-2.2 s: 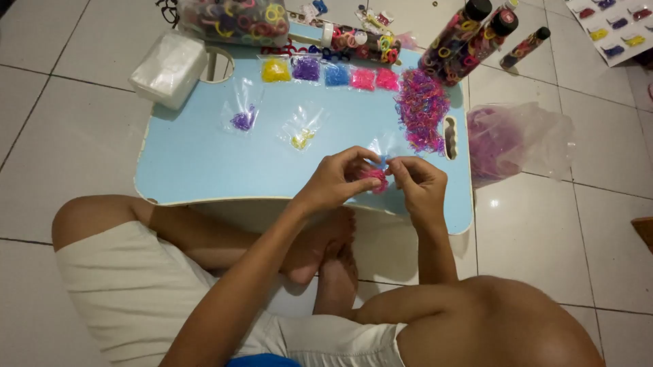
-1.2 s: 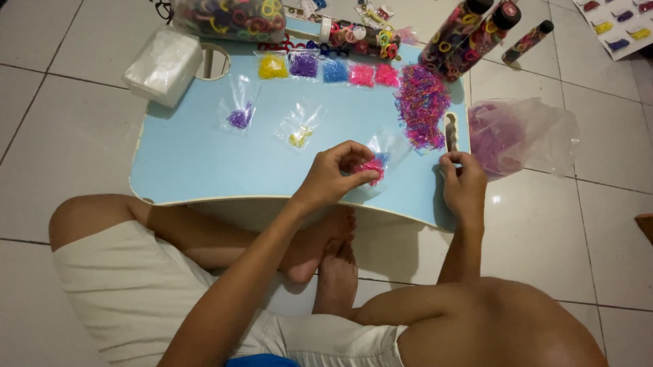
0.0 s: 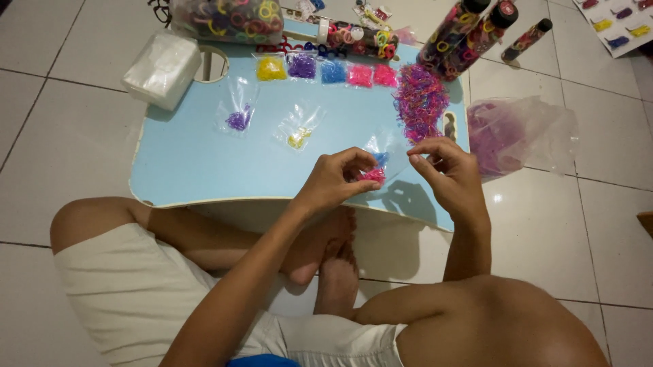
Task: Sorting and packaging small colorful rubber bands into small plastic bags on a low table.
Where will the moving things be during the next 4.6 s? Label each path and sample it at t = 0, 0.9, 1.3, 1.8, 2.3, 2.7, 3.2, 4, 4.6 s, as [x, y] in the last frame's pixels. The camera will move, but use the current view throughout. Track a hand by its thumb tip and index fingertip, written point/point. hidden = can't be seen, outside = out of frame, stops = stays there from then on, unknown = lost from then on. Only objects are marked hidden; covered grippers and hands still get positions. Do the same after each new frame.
small clear bag of pink rubber bands: [373, 176] [375, 179] [376, 178] [375, 176] [374, 170] [362, 155] [348, 150] [343, 138] [343, 138]
small clear bag of blue rubber bands: [380, 157] [380, 157] [380, 157] [380, 157] [380, 157] [380, 157] [380, 157] [390, 160] [394, 169]
left hand: [378, 189]/[376, 166] [378, 191]/[377, 169] [378, 190]/[376, 165] [377, 188]/[376, 165] [376, 183]/[374, 159] [371, 163]/[360, 140] [358, 150]/[345, 131] [386, 162]/[383, 146] [388, 173]/[392, 139]
right hand: [411, 158]/[410, 153] [415, 159]/[408, 160] [417, 165]/[405, 170] [429, 156]/[416, 155] [428, 168]/[431, 163] [423, 156]/[426, 155] [421, 155]/[423, 156] [431, 151]/[425, 155] [428, 153]/[423, 157]

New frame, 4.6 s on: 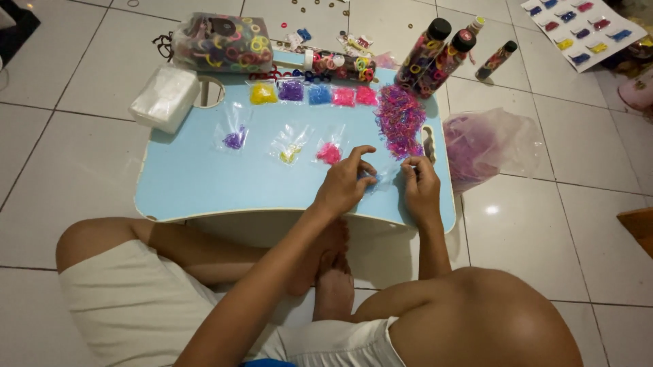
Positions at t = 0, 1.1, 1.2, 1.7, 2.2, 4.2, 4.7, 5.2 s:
small clear bag of blue rubber bands: [375, 178] [375, 184] [375, 183] [376, 182] [383, 182] [442, 147] [428, 116] [408, 97]
left hand: [372, 183]/[373, 152] [372, 183]/[377, 156] [371, 184]/[376, 155] [374, 183]/[374, 151] [383, 195]/[385, 156] unknown
right hand: [407, 163]/[403, 167] [399, 170]/[394, 176] [401, 166]/[391, 175] [396, 174]/[393, 171] [407, 160]/[405, 162] [481, 129]/[481, 129] [453, 106]/[454, 108] [429, 78]/[431, 77]

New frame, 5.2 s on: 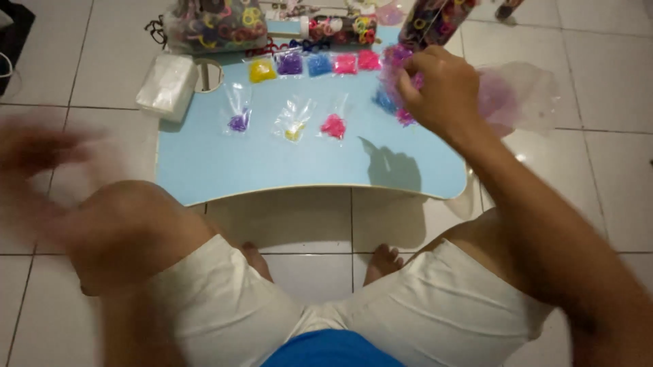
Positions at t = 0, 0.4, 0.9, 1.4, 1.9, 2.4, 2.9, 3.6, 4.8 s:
small clear bag of pink rubber bands: [334, 125] [334, 125] [334, 125] [334, 125] [334, 125] [334, 125] [334, 125] [334, 125] [316, 133]
small clear bag of blue rubber bands: [386, 98] [354, 145] [350, 153] [340, 147] [337, 145] [337, 146] [340, 149] stops
left hand: [181, 185]/[128, 114] [365, 162]/[336, 120] [355, 162]/[349, 138] [342, 154]/[337, 136] [340, 150]/[334, 134] [340, 151]/[335, 135] [340, 158]/[335, 138] [344, 165]/[338, 145] [331, 137]/[325, 127]
right hand: [407, 74]/[409, 71] [366, 122]/[370, 125] [369, 122]/[366, 126] [407, 113]/[403, 106] [399, 126]/[398, 122] [394, 122]/[399, 122] [387, 115]/[386, 118] [382, 129]/[382, 128] [370, 116]/[367, 111]

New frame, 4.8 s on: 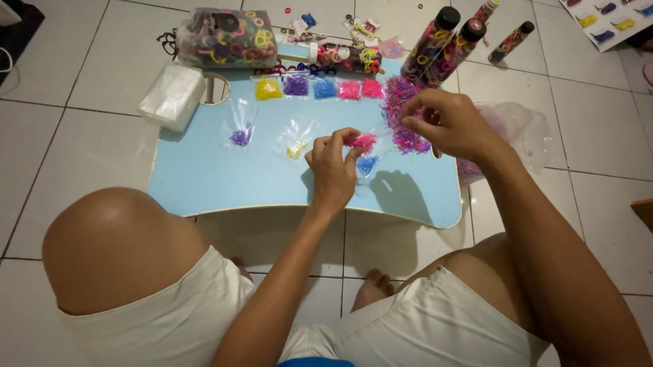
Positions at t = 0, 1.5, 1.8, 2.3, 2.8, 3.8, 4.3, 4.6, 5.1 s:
small clear bag of pink rubber bands: [362, 143] [329, 145] stops
small clear bag of yellow rubber bands: [296, 148] [296, 148] [296, 148] [296, 148] [296, 148] [296, 148] [300, 141] [303, 137] [299, 142]
left hand: [364, 145]/[358, 135] [326, 155]/[315, 133] [355, 150]/[360, 135] [367, 165]/[360, 151] [361, 166]/[356, 148] [364, 161]/[357, 143] [333, 152]/[322, 130] [304, 152]/[287, 131] [300, 145]/[280, 131]
right hand: [407, 129]/[405, 123] [419, 160]/[419, 157] [424, 155]/[423, 150] [412, 157]/[417, 154] [414, 154]/[410, 150] [404, 146]/[405, 142] [415, 159]/[411, 156] [411, 159]/[408, 154] [413, 163]/[414, 160]

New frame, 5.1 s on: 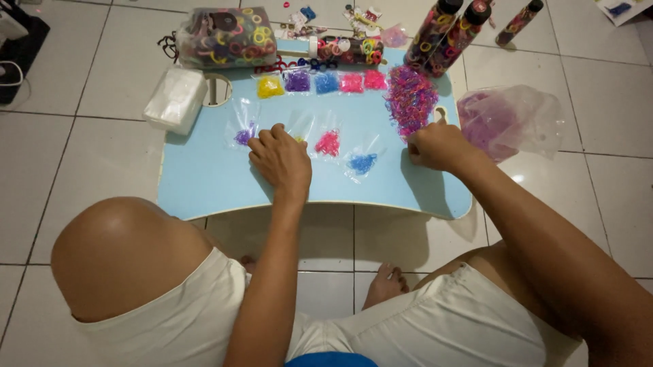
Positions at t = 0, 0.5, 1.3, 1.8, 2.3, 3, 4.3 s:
small clear bag of yellow rubber bands: [300, 140] [326, 123] [387, 156] [384, 156] [380, 157] [376, 155] [383, 154]
left hand: [301, 143]/[280, 129] [330, 130]/[317, 108] [387, 169]/[387, 142] [385, 167]/[384, 143] [383, 164]/[377, 144] [381, 164]/[376, 141] [387, 167]/[382, 143]
right hand: [416, 156]/[417, 153] [416, 144]/[419, 143] [412, 137]/[414, 138] [416, 135]/[414, 136] [387, 150]/[390, 148] [386, 152]/[387, 153] [404, 127]/[403, 132]

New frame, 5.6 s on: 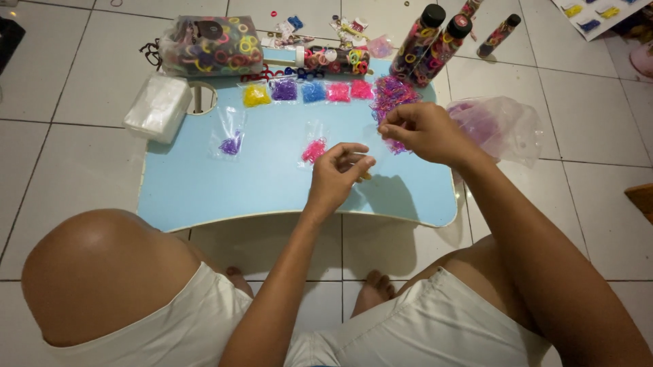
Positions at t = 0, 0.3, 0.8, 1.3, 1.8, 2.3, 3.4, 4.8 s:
small clear bag of yellow rubber bands: [365, 171] [360, 163] [361, 163] [360, 160] [361, 162] [365, 168] [342, 140] [369, 158]
left hand: [372, 163]/[367, 151] [363, 155]/[357, 148] [365, 156]/[358, 147] [370, 161]/[358, 148] [374, 164]/[360, 149] [373, 163]/[360, 147] [351, 146]/[329, 123] [376, 171]/[368, 139]
right hand: [388, 130]/[386, 131] [375, 125]/[374, 125] [383, 125]/[380, 125] [385, 118]/[383, 118] [385, 124]/[382, 124] [381, 133]/[378, 134] [380, 181]/[380, 181] [408, 131]/[401, 121]

